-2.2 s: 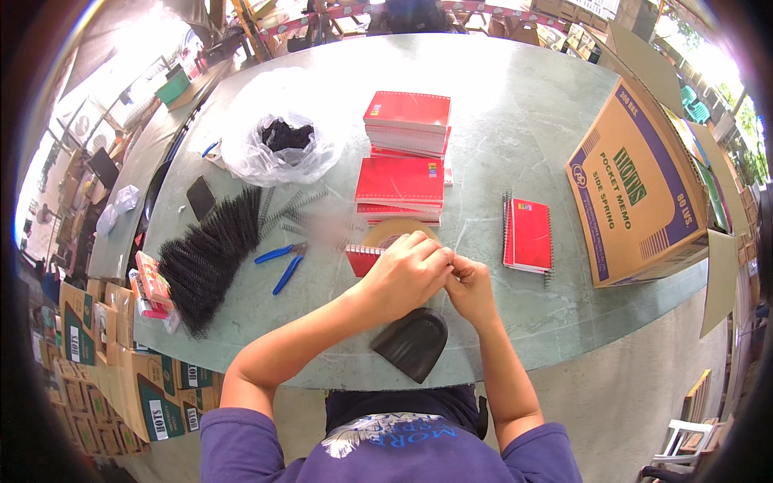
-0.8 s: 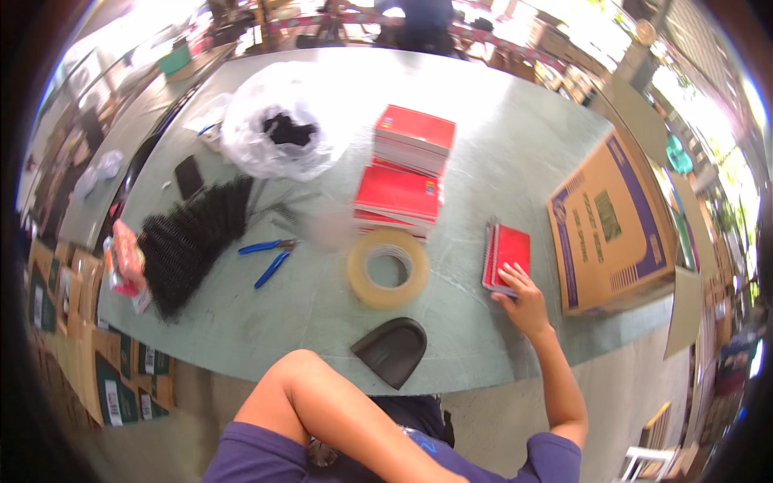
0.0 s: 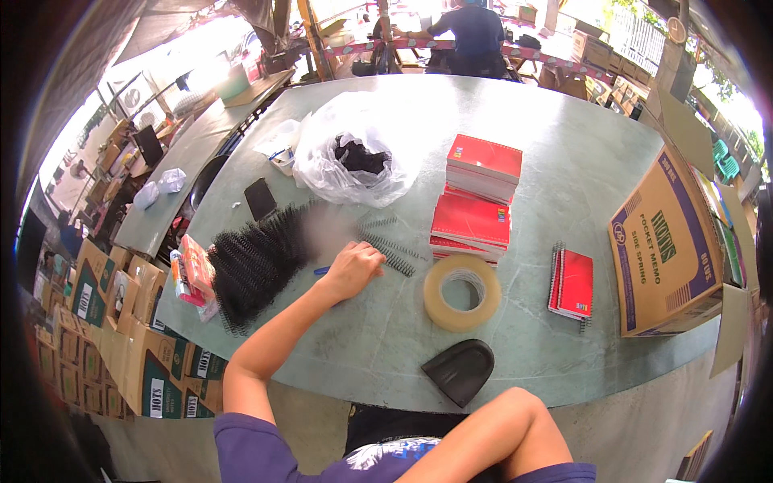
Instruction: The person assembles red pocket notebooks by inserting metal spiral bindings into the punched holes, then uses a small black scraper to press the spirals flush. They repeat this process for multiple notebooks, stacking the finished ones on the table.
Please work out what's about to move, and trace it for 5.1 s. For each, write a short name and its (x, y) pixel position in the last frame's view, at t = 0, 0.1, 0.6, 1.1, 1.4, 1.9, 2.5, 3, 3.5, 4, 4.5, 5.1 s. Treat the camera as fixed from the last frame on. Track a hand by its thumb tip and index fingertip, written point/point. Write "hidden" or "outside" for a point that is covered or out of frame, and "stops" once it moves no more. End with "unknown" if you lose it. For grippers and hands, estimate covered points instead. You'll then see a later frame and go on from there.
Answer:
black scraper: (460, 369) (460, 369) (460, 369) (460, 369) (460, 369) (460, 369) (460, 369) (460, 369) (394, 294) (416, 300) (440, 303) (468, 335)
red pocket notebook: (471, 220) (471, 220) (477, 221) (466, 290) (466, 291) (464, 294) (462, 294) (464, 291) (456, 296) (460, 303) (467, 304) (454, 297)
black spiral coil: (384, 255) (393, 254) (388, 257) (382, 286) (395, 287) (390, 287) (385, 283) (404, 283) (427, 285) hidden hidden (424, 283)
left hand: (383, 276)/(384, 263) (387, 277)/(390, 261) (386, 267)/(390, 255) (391, 289)/(397, 285) (416, 293)/(415, 285) (415, 293)/(408, 279) (410, 294)/(401, 283) (423, 287)/(403, 283) (395, 301)/(401, 274) (406, 294)/(408, 278) (430, 303)/(444, 292) (460, 307)/(474, 293)
right hand: outside outside (470, 245)/(468, 232) (453, 283)/(453, 275) (446, 290)/(443, 278) (440, 295)/(438, 282) (427, 292)/(431, 276) (436, 290)/(441, 278) (469, 299)/(467, 285) (468, 306)/(466, 297) (467, 310)/(464, 297) (471, 314)/(462, 298)

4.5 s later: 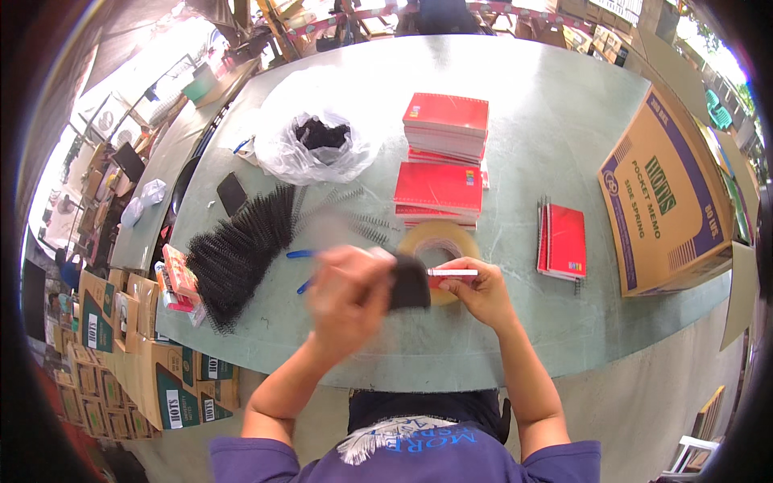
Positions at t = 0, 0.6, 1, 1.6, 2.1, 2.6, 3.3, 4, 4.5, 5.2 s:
black scraper: (401, 281) (438, 314) (432, 351) stops
red pocket notebook: (437, 278) (422, 271) (421, 276) (421, 276) (428, 273) (560, 223) (557, 236) stops
red pocket notebook: (438, 185) (438, 185) (438, 185) (438, 185) (438, 185) (438, 185) (438, 185) (438, 189) (432, 243) (433, 255)
black spiral coil: hidden (392, 259) (404, 268) (415, 271) (422, 268) (589, 229) (576, 238) hidden hidden hidden
black spiral coil: hidden hidden hidden hidden hidden hidden (349, 227) (354, 239) (354, 234) (358, 261)
left hand: (393, 282)/(402, 269) (426, 283)/(438, 267) (435, 336)/(445, 322) (461, 291)/(471, 285) (464, 282)/(466, 266) (495, 290)/(497, 257) (563, 252)/(533, 231) (359, 247)/(367, 235) (368, 240)/(370, 224) (384, 263)/(380, 248)
right hand: (441, 283)/(436, 269) (448, 286)/(435, 270) (443, 288)/(434, 269) (457, 288)/(452, 281) (458, 283)/(458, 276) (572, 217)/(567, 205) (574, 238)/(580, 222) (431, 219)/(425, 203) (424, 237)/(420, 227) (416, 263)/(409, 248)

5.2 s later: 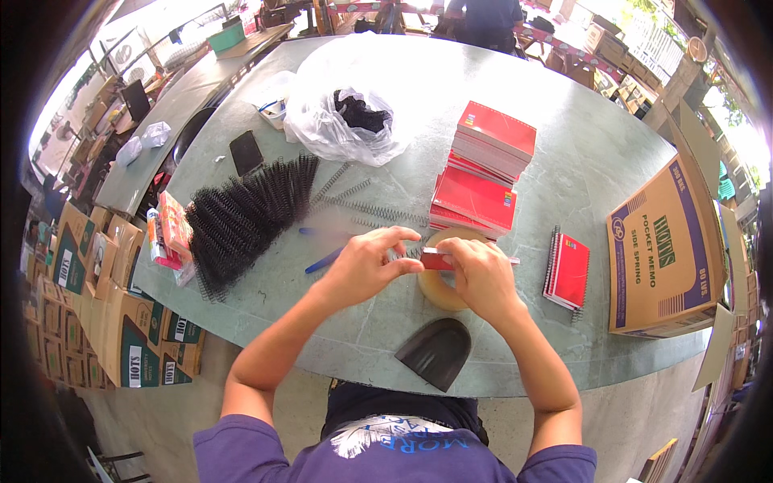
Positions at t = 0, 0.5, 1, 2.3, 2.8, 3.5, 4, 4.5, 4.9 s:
black scraper: (437, 351) (437, 351) (437, 351) (449, 266) (445, 349) stops
red pocket notebook: (466, 261) (459, 258) (463, 259) (479, 284) (454, 280) (450, 276) (502, 274) (575, 266) (573, 270)
black spiral coil: (389, 251) (390, 246) (392, 241) hidden (438, 269) (445, 267) (496, 267) (589, 273) (587, 278)
left hand: (412, 258)/(411, 242) (412, 256)/(406, 238) (430, 300)/(424, 273) (442, 270)/(463, 252) (447, 337)/(459, 319) (489, 303)/(498, 288) (504, 290)/(517, 270) (453, 264)/(458, 250) (514, 310)/(529, 285)
right hand: (443, 264)/(440, 249) (425, 255)/(428, 239) (427, 250)/(431, 238) (466, 291)/(461, 275) (461, 291)/(456, 270) (471, 298)/(468, 284) (509, 286)/(506, 266) (544, 293)/(558, 276) (580, 280)/(591, 270)

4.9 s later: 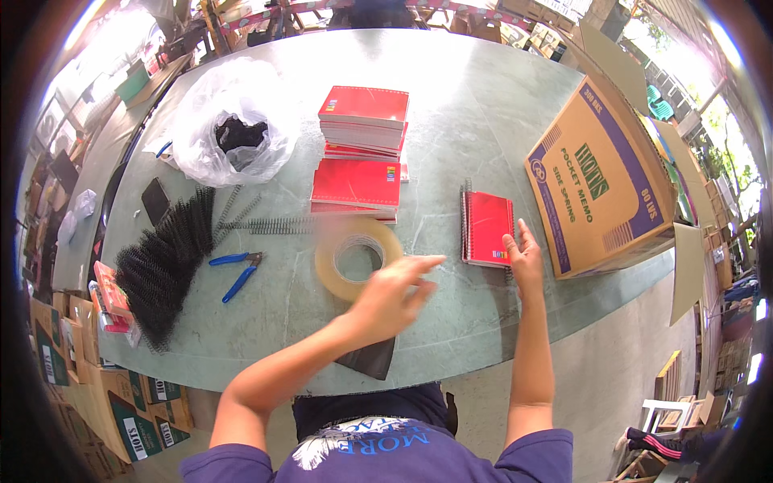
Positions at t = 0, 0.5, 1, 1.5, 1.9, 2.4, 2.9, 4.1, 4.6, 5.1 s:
black scraper: (368, 353) (368, 353) (368, 353) (368, 353) (368, 353) (368, 353) (368, 353) (368, 353) (368, 353) (287, 273)
red pocket notebook: (356, 182) (356, 182) (352, 185) (350, 259) (350, 262) (350, 264) (350, 260) (351, 266) (350, 266) (366, 270)
black spiral coil: (272, 226) (267, 230) (263, 233) (233, 280) (239, 278) (224, 284) (220, 294) (231, 290) (230, 287) (274, 298)
left hand: (426, 288)/(435, 257) (411, 261)/(429, 231) (289, 242)/(291, 231) (285, 272)/(290, 262) (296, 269)/(297, 267) (291, 259)/(290, 258) (296, 268)/(291, 266) (301, 273)/(292, 257) (301, 266)/(287, 253) (303, 296)/(301, 263)
right hand: (505, 234)/(517, 220) (511, 228)/(520, 210) (347, 214)/(338, 198) (340, 255)/(332, 247) (340, 261)/(329, 251) (340, 264)/(325, 254) (337, 259)/(322, 250) (331, 263)/(323, 249) (321, 260)/(321, 243) (376, 270)/(373, 258)

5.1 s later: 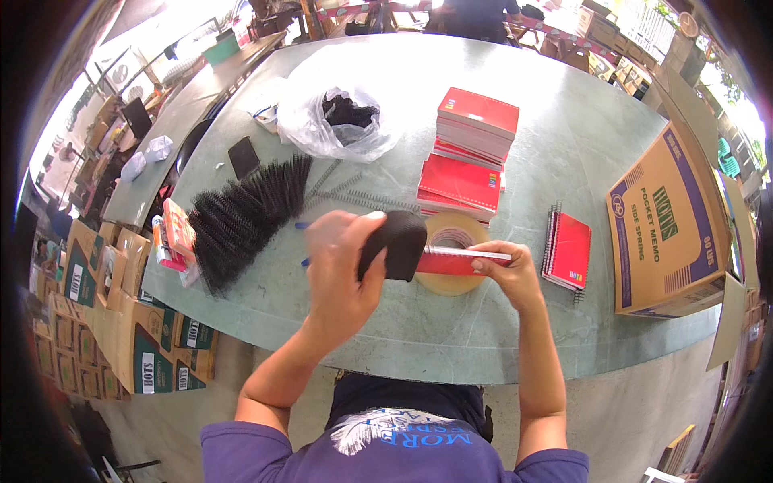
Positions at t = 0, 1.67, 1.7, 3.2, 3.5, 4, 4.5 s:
black scraper: (394, 245) (461, 296) (457, 274) (441, 339) stops
red pocket notebook: (459, 262) (485, 274) (487, 274) (500, 263) (568, 248) stops
black spiral coil: (428, 249) hidden hidden (525, 263) (583, 255) hidden hidden
left hand: (397, 272)/(410, 239) (457, 277)/(471, 259) (455, 267)/(466, 247) (496, 308)/(512, 277) (489, 286)/(504, 261) (394, 257)/(398, 244) (373, 225)/(374, 216)
right hand: (466, 264)/(465, 253) (467, 278)/(458, 255) (466, 279)/(457, 257) (520, 259)/(507, 253) (582, 235)/(585, 226) (563, 208)/(571, 194) (466, 210)/(461, 195)

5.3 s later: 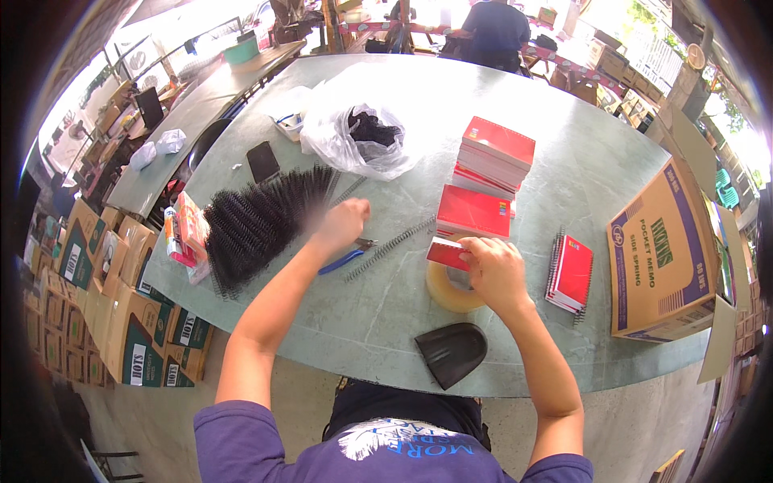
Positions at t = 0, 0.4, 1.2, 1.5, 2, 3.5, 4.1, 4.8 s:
black scraper: (452, 353) (452, 353) (452, 353) (452, 353) (452, 353) (454, 305) (479, 277) (461, 355)
red pocket notebook: (465, 256) (466, 259) (468, 271) (470, 272) (469, 270) (466, 277) (499, 295) (481, 286)
black spiral coil: (389, 248) (396, 250) (383, 272) (395, 267) (406, 258) (438, 259) (444, 269) (452, 280)
left hand: (369, 218)/(364, 213) (390, 266)/(383, 255) (429, 270)/(421, 263) (422, 273)/(416, 253) (420, 263)/(410, 252) (439, 279)/(455, 261) (471, 279)/(486, 260) (478, 294)/(479, 280)
right hand: (467, 253)/(464, 246) (470, 259)/(467, 248) (461, 267)/(449, 256) (453, 271)/(446, 262) (438, 262)/(445, 252) (474, 291)/(472, 277) (476, 298)/(469, 279) (481, 297)/(479, 286)

